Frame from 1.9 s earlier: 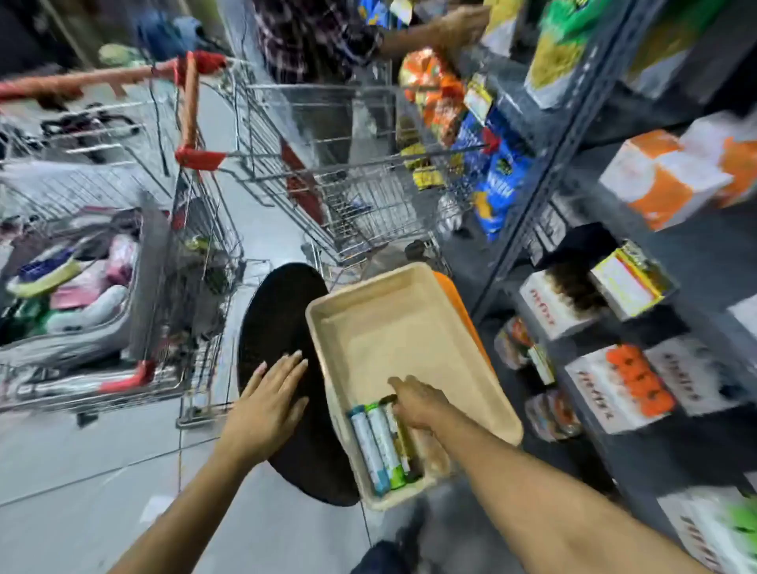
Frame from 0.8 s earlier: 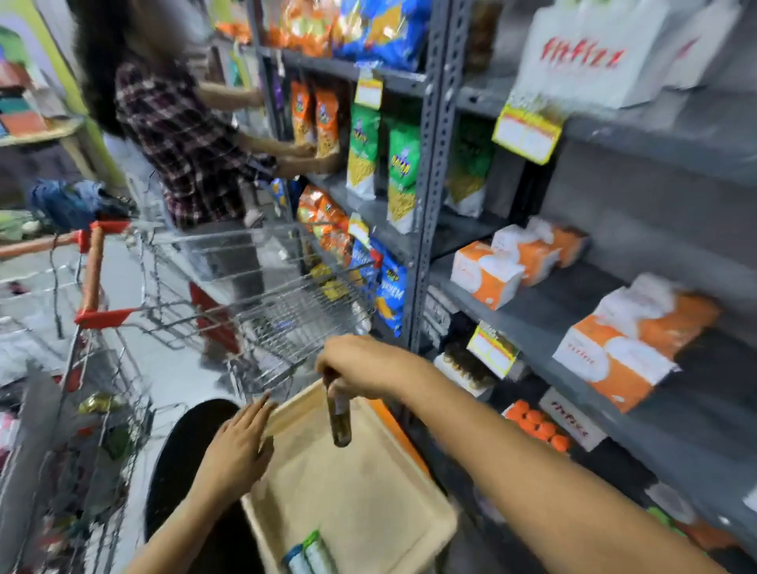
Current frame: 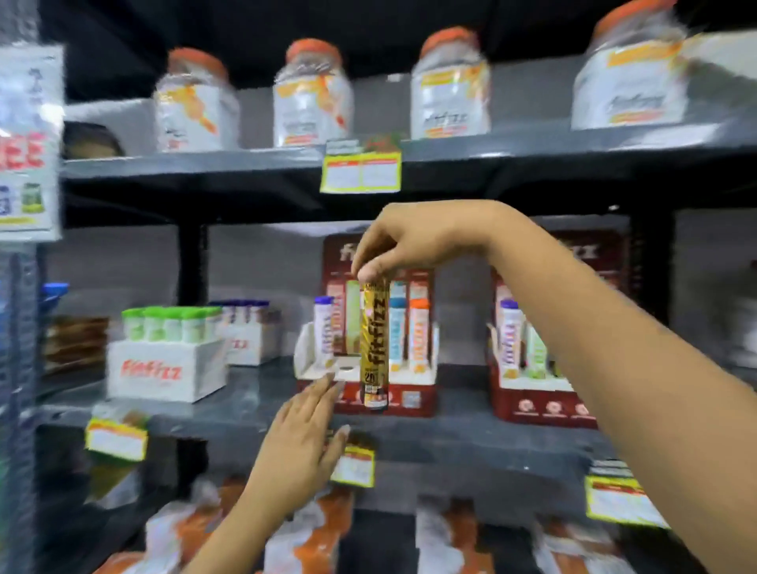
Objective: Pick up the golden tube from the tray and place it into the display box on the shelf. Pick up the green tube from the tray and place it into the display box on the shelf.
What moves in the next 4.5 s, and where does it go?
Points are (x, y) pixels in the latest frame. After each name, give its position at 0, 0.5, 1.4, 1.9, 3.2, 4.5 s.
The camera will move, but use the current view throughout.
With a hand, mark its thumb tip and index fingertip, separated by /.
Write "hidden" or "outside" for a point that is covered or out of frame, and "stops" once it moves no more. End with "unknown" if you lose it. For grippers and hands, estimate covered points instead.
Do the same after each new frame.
golden tube: (374, 341) (564, 319) (397, 301) (375, 327) hidden hidden
left hand: (348, 428)/(341, 385) (518, 453)/(477, 385) (325, 390)/(309, 411) (295, 402)/(284, 416) (251, 438)/(250, 406) unknown
right hand: (356, 277)/(353, 277) (546, 270)/(548, 269) (396, 255)/(396, 256) (360, 292)/(363, 287) (278, 313)/(281, 293) unknown

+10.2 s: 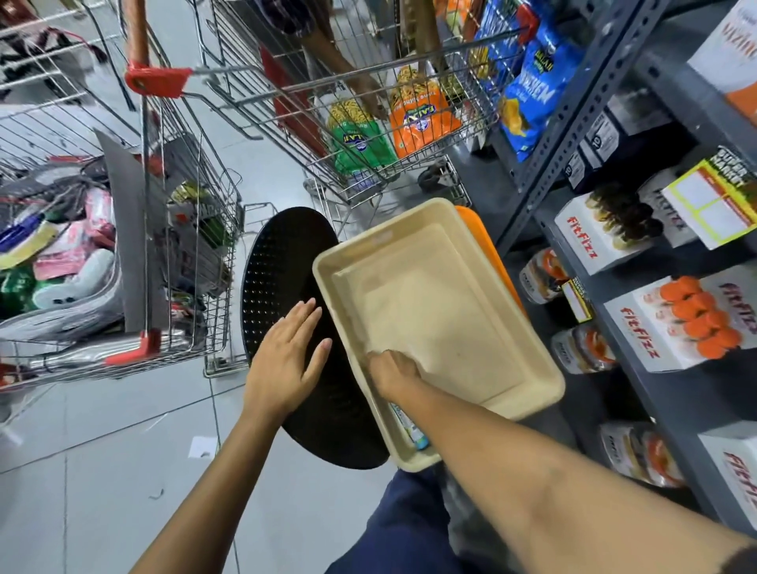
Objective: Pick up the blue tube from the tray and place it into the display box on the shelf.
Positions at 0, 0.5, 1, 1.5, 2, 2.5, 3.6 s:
blue tube: (405, 419) (396, 389) (469, 180) hidden hidden hidden hidden
left hand: (329, 337)/(320, 307) (329, 338)/(322, 311) (342, 292)/(342, 272) outside unknown
right hand: (390, 366)/(379, 361) (382, 362)/(381, 347) (445, 157)/(433, 127) unknown

